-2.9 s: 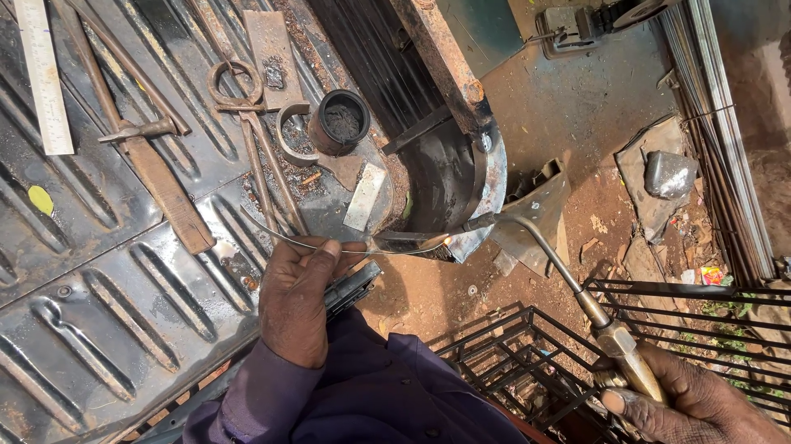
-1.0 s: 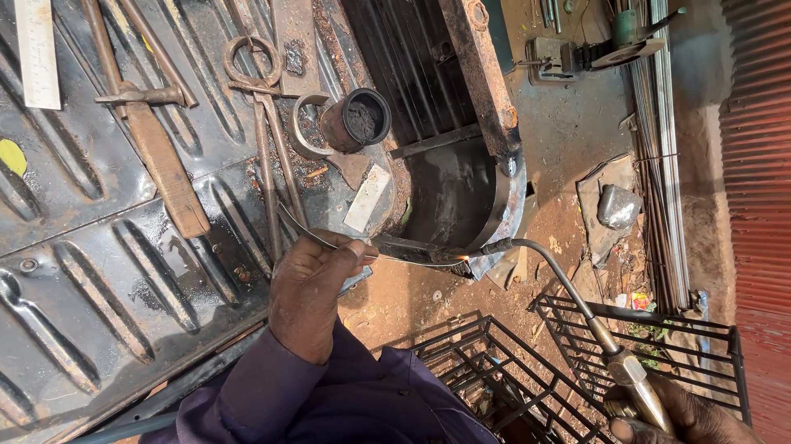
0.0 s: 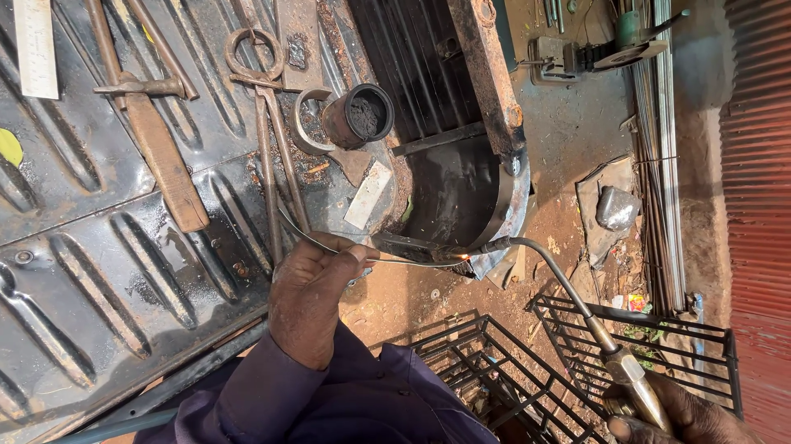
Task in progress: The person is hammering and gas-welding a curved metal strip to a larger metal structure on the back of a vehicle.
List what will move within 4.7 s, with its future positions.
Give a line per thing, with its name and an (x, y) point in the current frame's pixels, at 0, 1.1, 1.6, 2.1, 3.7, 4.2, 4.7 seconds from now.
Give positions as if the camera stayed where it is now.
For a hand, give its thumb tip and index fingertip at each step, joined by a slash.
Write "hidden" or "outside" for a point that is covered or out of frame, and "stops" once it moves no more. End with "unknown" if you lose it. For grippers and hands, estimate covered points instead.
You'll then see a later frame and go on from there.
thin curved metal strip: (365, 259) (362, 265) (362, 268) (358, 272) outside (21, 437) (167, 440)
left hand: (354, 255)/(358, 254) (361, 263)/(360, 262) (361, 267)/(361, 261) (355, 273)/(353, 261) outside (20, 430)/(57, 405) outside/(152, 439)

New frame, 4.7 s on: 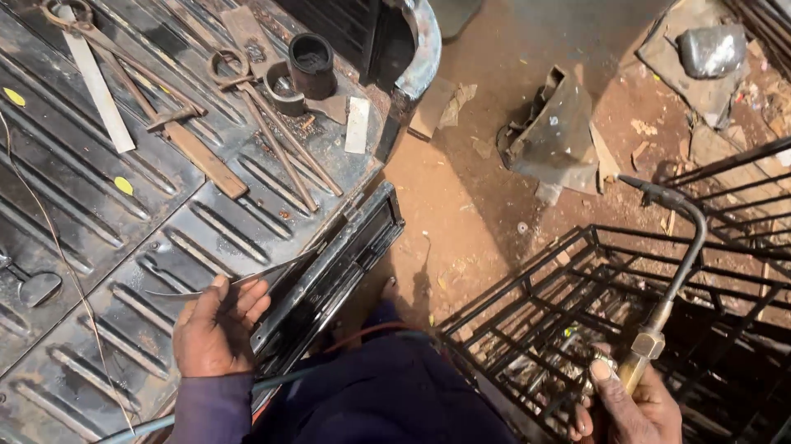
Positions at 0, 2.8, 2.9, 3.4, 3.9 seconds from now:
gas welding torch with brass handle: (661, 314) outside outside (626, 102) (599, 43)
thin curved metal strip: (235, 282) (240, 233) (232, 235) (208, 227) (214, 175)
left hand: (217, 286)/(228, 286) (225, 243)/(235, 243) (218, 243)/(230, 243) (204, 235)/(215, 235) (208, 191)/(218, 195)
right hand: (601, 388)/(596, 376) outside/(781, 80) (716, 58)/(714, 56) (603, 173)/(612, 179) (572, 116)/(579, 122)

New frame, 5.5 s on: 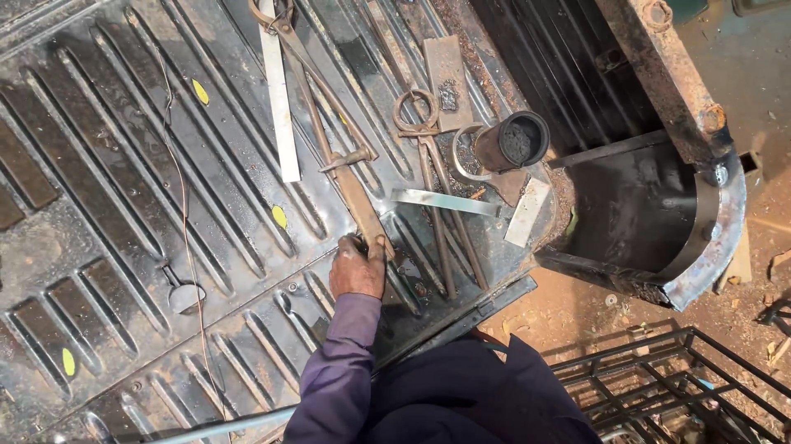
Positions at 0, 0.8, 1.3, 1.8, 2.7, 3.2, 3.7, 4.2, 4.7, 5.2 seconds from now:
hammer with wooden handle: (361, 207) (511, 260) (557, 300) (540, 268) (549, 293) (553, 306) (550, 313) (544, 282) (580, 270) (570, 273)
left hand: (384, 240)/(359, 248) (530, 260)/(535, 266) (571, 280)/(564, 288) (569, 262)/(560, 276) (576, 290)/(562, 305) (568, 301)/(559, 311) (571, 312)/(571, 315) (583, 295)/(577, 299) (636, 286)/(621, 289) (633, 277)/(617, 281)
right hand: (762, 377)/(753, 375) outside outside outside outside outside outside outside outside outside

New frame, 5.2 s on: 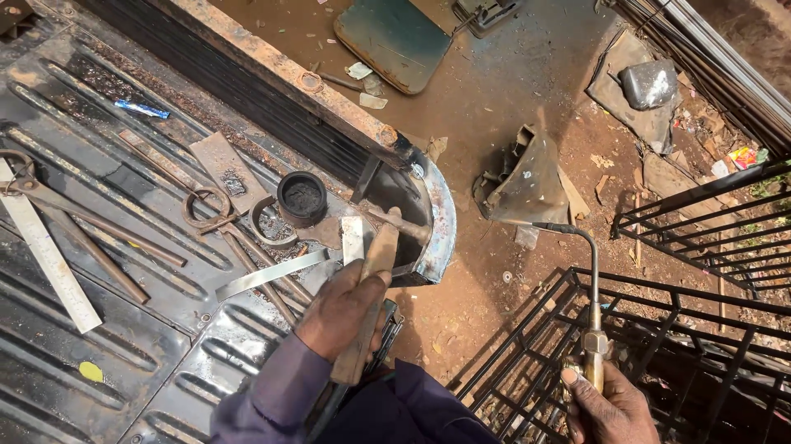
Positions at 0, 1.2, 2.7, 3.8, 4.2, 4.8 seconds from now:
gas welding torch with brass handle: (595, 317) (577, 318) (577, 310) (576, 284) (561, 278) (560, 282)
hammer with wooden handle: (372, 284) (364, 240) (374, 263) (197, 355) stops
left hand: (378, 269)/(385, 276) (380, 245)/(386, 249) (388, 264)/(394, 263) (219, 381)/(181, 367) (195, 387)/(171, 385) (194, 400)/(172, 397)
right hand: (573, 373)/(572, 373) (556, 370)/(562, 361) (560, 364)/(559, 360) (559, 342)/(562, 333) (544, 338)/(549, 328) (539, 340)/(544, 335)

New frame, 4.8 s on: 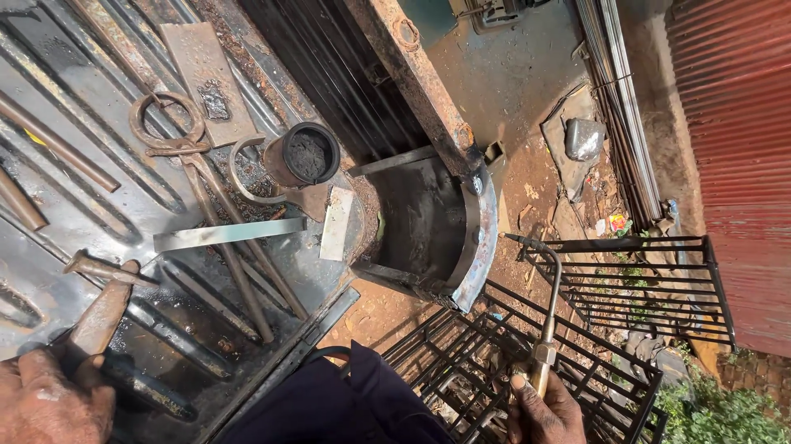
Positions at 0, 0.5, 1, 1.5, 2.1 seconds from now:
gas welding torch with brass handle: (549, 331) (550, 334) (552, 333) (560, 357) (530, 379)
hammer with wooden handle: (95, 322) (93, 323) (94, 322) (100, 323) (83, 354)
left hand: (89, 377)/(55, 371) (92, 374)/(48, 383) (103, 369)/(56, 379) (110, 371)/(62, 364) (82, 402)/(44, 388)
right hand: (518, 381)/(516, 373) (522, 384)/(524, 370) (521, 382)/(518, 377) (528, 406)/(525, 398) (503, 402)/(505, 386)

